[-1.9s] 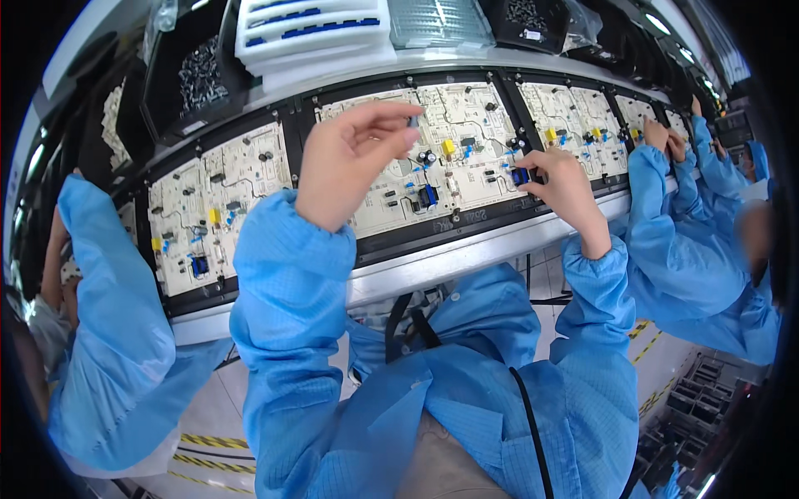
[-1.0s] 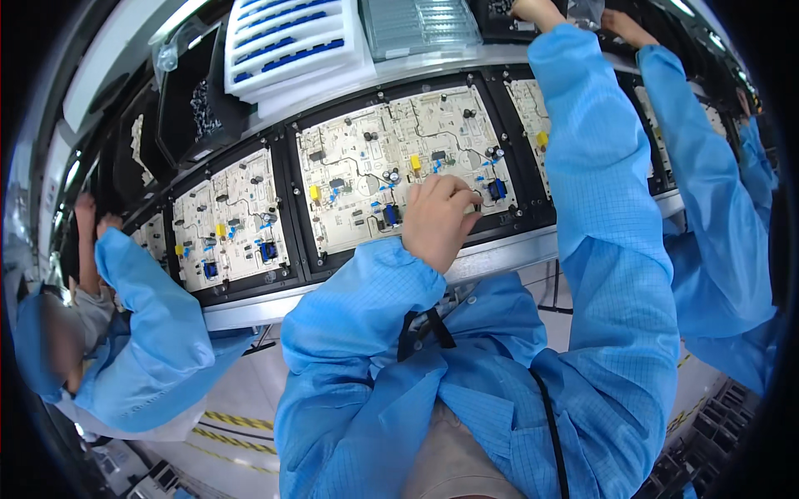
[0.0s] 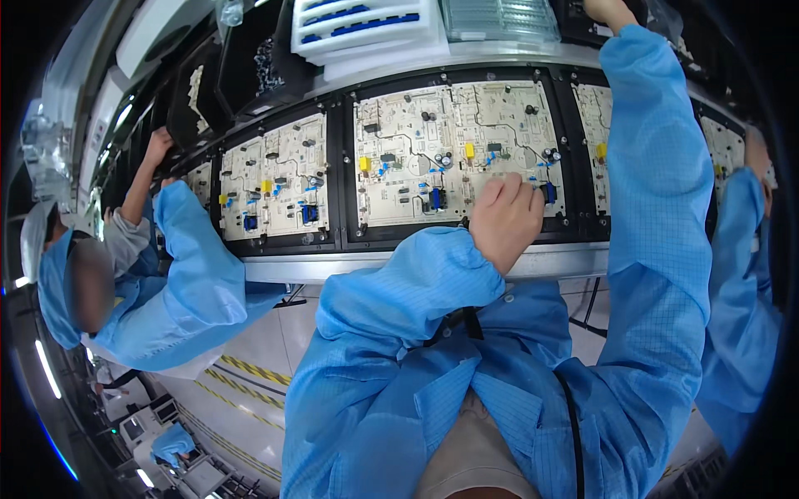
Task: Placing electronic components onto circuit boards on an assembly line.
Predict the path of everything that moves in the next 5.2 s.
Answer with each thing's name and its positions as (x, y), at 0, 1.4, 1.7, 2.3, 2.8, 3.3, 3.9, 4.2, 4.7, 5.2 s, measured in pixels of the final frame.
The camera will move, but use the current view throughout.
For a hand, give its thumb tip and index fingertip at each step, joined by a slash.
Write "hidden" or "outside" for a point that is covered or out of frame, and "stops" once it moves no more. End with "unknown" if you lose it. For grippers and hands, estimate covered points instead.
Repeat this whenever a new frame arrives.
black cylindrical capacitor: hidden (531, 124) (524, 115) (526, 83) (541, 77) (541, 75) (554, 77) hidden hidden hidden
black IC chip: hidden hidden hidden (451, 106) (479, 108) (474, 81) (440, 50) (456, 74) (477, 109) (482, 112)
left hand: (530, 207)/(526, 202) outside outside (444, 108)/(454, 89) (473, 103)/(475, 95) (465, 88)/(467, 78) (428, 47)/(433, 41) (462, 92)/(481, 94) (469, 105)/(478, 98) (476, 116)/(484, 102)
right hand: (598, 8)/(598, 5) (543, 124)/(535, 112) (529, 114)/(531, 108) (531, 89)/(526, 77) (550, 78)/(548, 68) (553, 81)/(552, 71) (564, 82)/(562, 72) (566, 82)/(566, 73) (568, 85)/(569, 77) (573, 85)/(572, 76)

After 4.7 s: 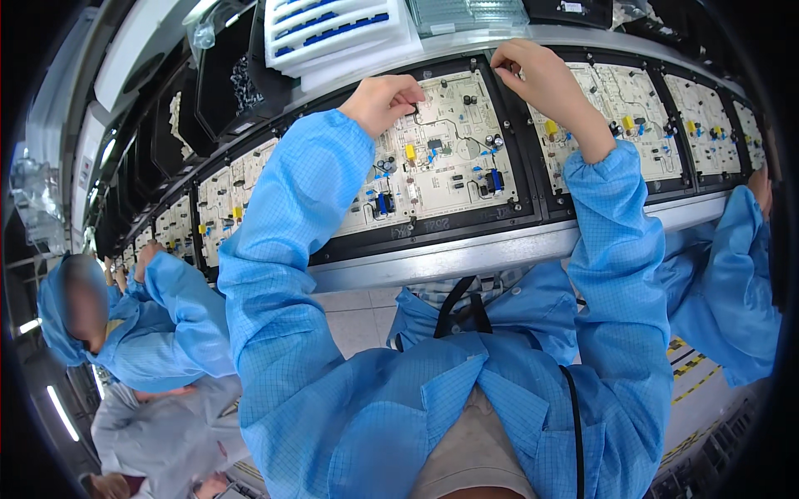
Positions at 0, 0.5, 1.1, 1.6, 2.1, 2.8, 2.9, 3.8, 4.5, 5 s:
small dark capacitor: hidden hidden hidden hidden hidden (383, 166) (390, 188) (530, 83) (594, 167) (593, 166)
black cylindrical capacitor: hidden hidden hidden hidden hidden hidden hidden (602, 90) (580, 51) (589, 58)
left hand: (410, 109)/(417, 100) (417, 118)/(423, 103) (254, 100)/(248, 96) (257, 93)/(253, 89) (228, 82)/(228, 79) (387, 176)/(374, 172) (392, 195)/(379, 190) (528, 93)/(531, 76) (595, 179)/(593, 165) (595, 175)/(591, 163)
right hand: (502, 69)/(502, 60) (506, 68)/(504, 59) (585, 81)/(583, 75) (584, 86)/(584, 81) (578, 71)/(581, 64) outside outside (604, 95)/(606, 87) (583, 55)/(586, 45) (593, 63)/(597, 56)

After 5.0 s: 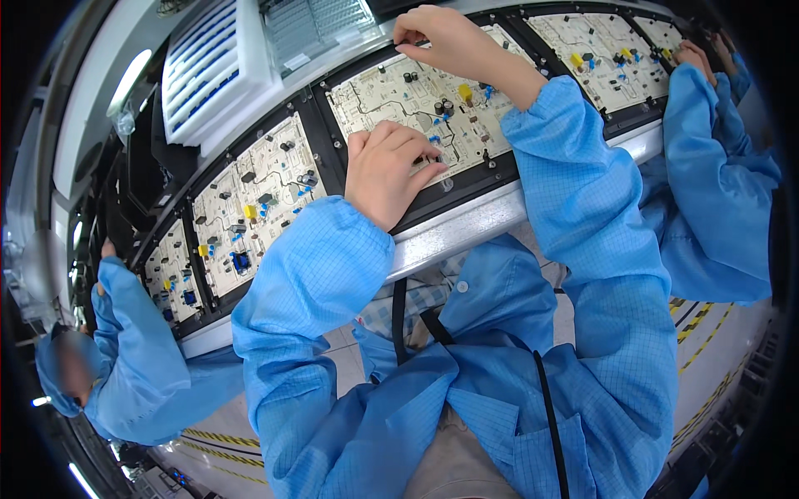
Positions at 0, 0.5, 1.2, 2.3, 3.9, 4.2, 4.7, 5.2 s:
black cylindrical capacitor: (397, 45) (488, 24) hidden hidden hidden hidden hidden hidden
blue and black transformer: hidden hidden hidden (255, 64) (233, 133) (232, 137) (253, 143) (264, 144)
black IC chip: hidden hidden hidden outside (349, 103) stops
left hand: (441, 169)/(431, 157) (442, 169)/(437, 157) (194, 134)/(193, 133) (253, 74)/(246, 61) (210, 133)/(246, 117) (208, 129)/(248, 128) (221, 128)/(262, 128) (253, 132)/(281, 114)
right hand: (404, 47)/(406, 37) (496, 24)/(496, 19) (502, 41)/(501, 38) outside (369, 96)/(371, 90) (372, 101)/(374, 91) outside outside

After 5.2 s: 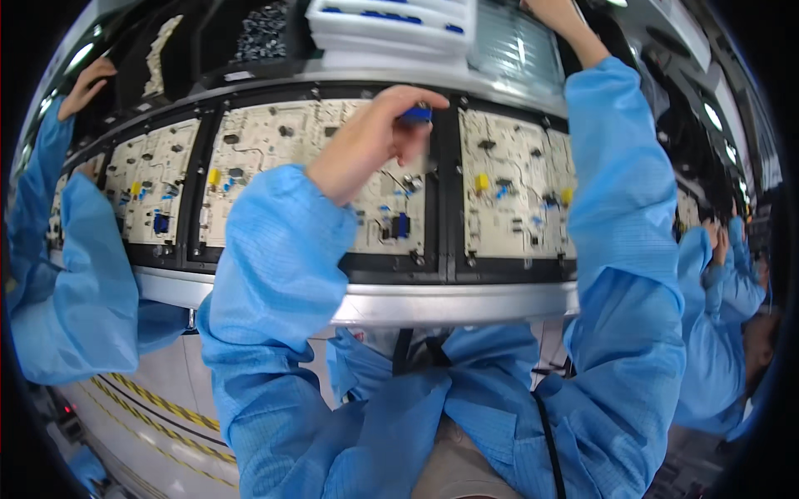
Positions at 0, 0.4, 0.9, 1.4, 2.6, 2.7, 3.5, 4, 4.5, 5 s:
blue and black transformer: (416, 115) (545, 188) (591, 208) (549, 226) (537, 215) (535, 215) (530, 213) (528, 222) (533, 230) (548, 236)
black IC chip: hidden (630, 144) (630, 140) hidden hidden hidden hidden hidden hidden (567, 157)
left hand: (420, 95)/(456, 104) (536, 213)/(542, 168) (574, 217)/(592, 185) (539, 234)/(536, 205) (523, 218)/(522, 193) (521, 219)/(519, 192) (517, 217)/(514, 192) (513, 226)/(516, 199) (518, 241)/(525, 217) (517, 147)/(511, 110)
right hand: outside (630, 139)/(629, 132) (627, 144)/(627, 134) (632, 141)/(634, 138) (632, 137)/(632, 133) (630, 136)/(632, 132) (629, 137)/(630, 135) (631, 142)/(632, 140) (629, 146)/(633, 138) (558, 155)/(556, 147)

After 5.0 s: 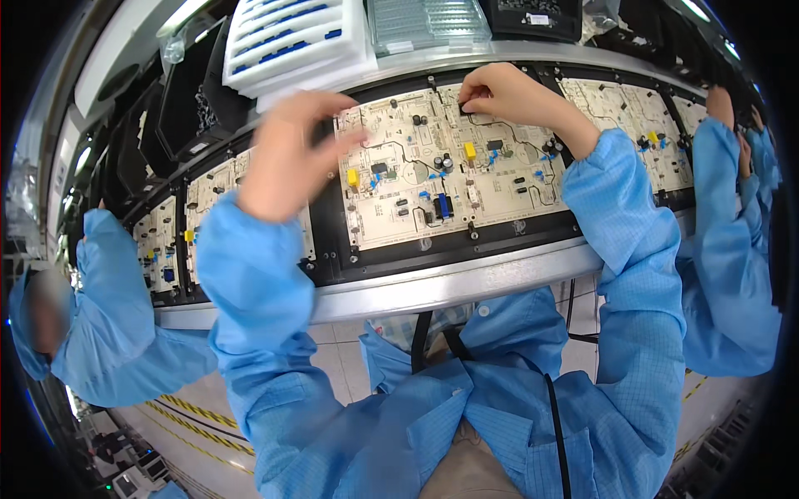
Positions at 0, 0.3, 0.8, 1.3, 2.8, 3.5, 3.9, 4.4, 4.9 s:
blue and black transformer: hidden hidden hidden hidden (511, 96) (544, 217) (565, 173) (553, 183) (554, 181)
small dark capacitor: hidden hidden hidden hidden (284, 109) (306, 112) (312, 100) (304, 102) (296, 96)
left hand: (359, 136)/(342, 105) (196, 95)/(194, 93) (242, 108)/(239, 106) (231, 96)/(230, 95) (289, 114)/(289, 97) (302, 112)/(305, 106) (302, 108)/(303, 98) (299, 110)/(300, 92) (290, 106)/(291, 87)
right hand: (467, 109)/(465, 101) (470, 117)/(470, 108) outside outside (529, 107)/(524, 80) (559, 223)/(550, 196) (573, 181)/(565, 153) (568, 190)/(558, 162) (568, 192)/(553, 163)

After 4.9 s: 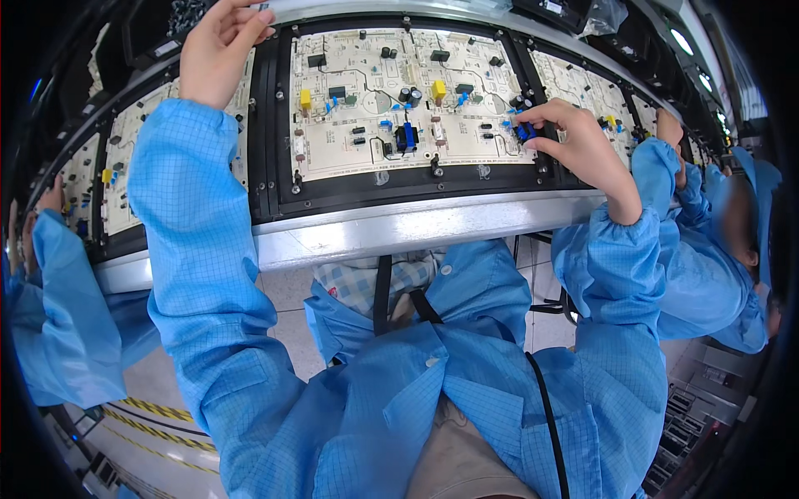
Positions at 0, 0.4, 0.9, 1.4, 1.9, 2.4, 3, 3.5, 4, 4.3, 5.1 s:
small dark capacitor: (266, 7) (292, 2) (475, 90) (488, 116) (485, 135) (489, 142) (477, 143) (466, 143) stops
black cylindrical capacitor: hidden hidden hidden hidden hidden hidden hidden hidden outside (579, 38) (583, 45)
left hand: (255, 18)/(260, 2) (296, 13)/outside (471, 101)/(483, 82) (486, 127)/(492, 112) (486, 144)/(480, 128) (489, 155)/(486, 140) (492, 159)/(489, 152) (413, 69)/(391, 51) (163, 42)/(164, 33) (196, 27)/(192, 28) outside/(199, 0)
right hand: (531, 148)/(520, 118) (528, 152)/(521, 125) (523, 146)/(519, 121) (520, 148)/(517, 122) (519, 148)/(517, 120) (526, 132)/(523, 98) outside outside outside (585, 37)/(586, 39) (581, 48)/(584, 42)

